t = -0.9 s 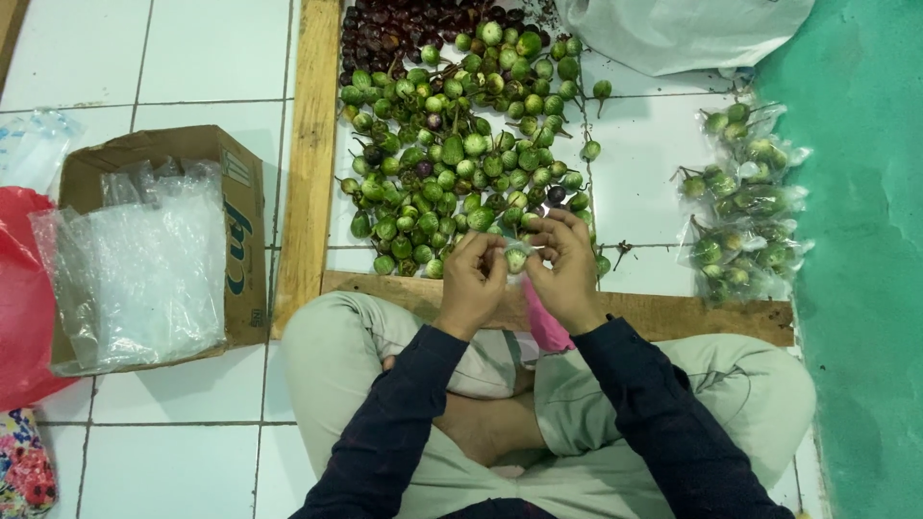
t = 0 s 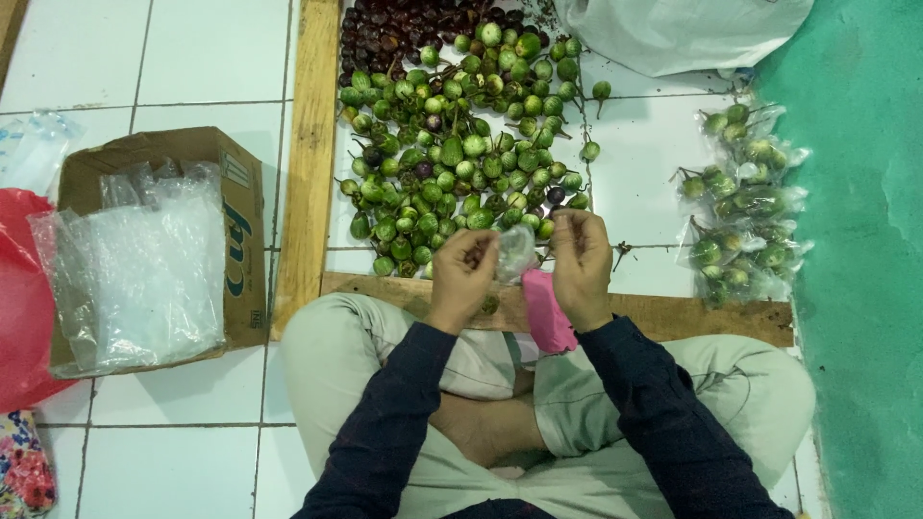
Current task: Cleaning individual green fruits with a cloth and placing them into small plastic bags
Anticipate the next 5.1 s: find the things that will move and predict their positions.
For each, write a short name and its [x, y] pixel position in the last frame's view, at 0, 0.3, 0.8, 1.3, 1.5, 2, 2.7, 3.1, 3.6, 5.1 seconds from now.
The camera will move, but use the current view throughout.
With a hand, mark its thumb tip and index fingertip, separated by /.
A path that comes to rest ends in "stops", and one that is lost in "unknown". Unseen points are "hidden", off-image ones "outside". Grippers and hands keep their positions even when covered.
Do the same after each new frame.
small clear plastic bag: [515, 254] [498, 248] [494, 244] [510, 251] [505, 253] [498, 247] [489, 253] [490, 254] [487, 254] [504, 263]
green round fruit: [489, 304] [487, 305] [496, 299] [516, 254] [513, 260] [498, 248] hidden hidden hidden hidden
green and white round fruit: hidden [465, 308] [465, 308] [465, 308] [465, 308] [465, 308] [465, 308] [461, 310] [511, 242] hidden
left hand: [493, 244]/[498, 238] [472, 235]/[478, 230] [470, 236]/[475, 231] [494, 244]/[499, 240] [497, 248]/[503, 243] [483, 241]/[488, 236] [467, 236]/[472, 231] [469, 239]/[474, 234] [471, 238]/[476, 233] [502, 262]/[500, 238]
right hand: [562, 222]/[555, 217] [489, 313]/[486, 298] [490, 317]/[492, 301] [506, 264]/[517, 247] [509, 257]/[514, 251] [509, 252]/[511, 244] [479, 312]/[479, 308] [467, 321]/[466, 305] [506, 261]/[506, 230] [515, 258]/[507, 250]

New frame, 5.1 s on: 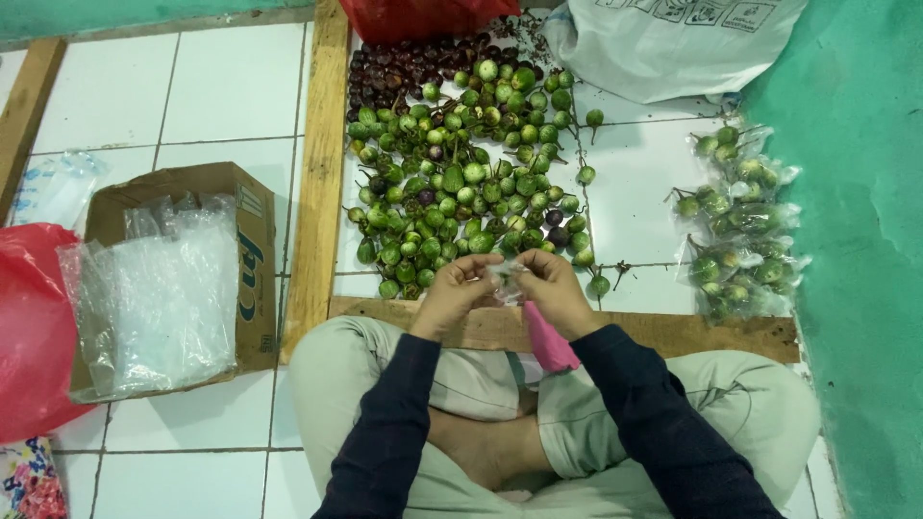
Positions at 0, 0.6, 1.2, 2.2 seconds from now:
small clear plastic bag: [505, 281] [497, 281] [503, 289] [486, 310]
left hand: [502, 280]/[500, 257] [478, 274]/[482, 259] [472, 272]/[479, 268] [467, 303]/[476, 287]
right hand: [514, 277]/[507, 268] [517, 270]/[509, 271] [526, 278]/[517, 273] [497, 317]/[500, 319]

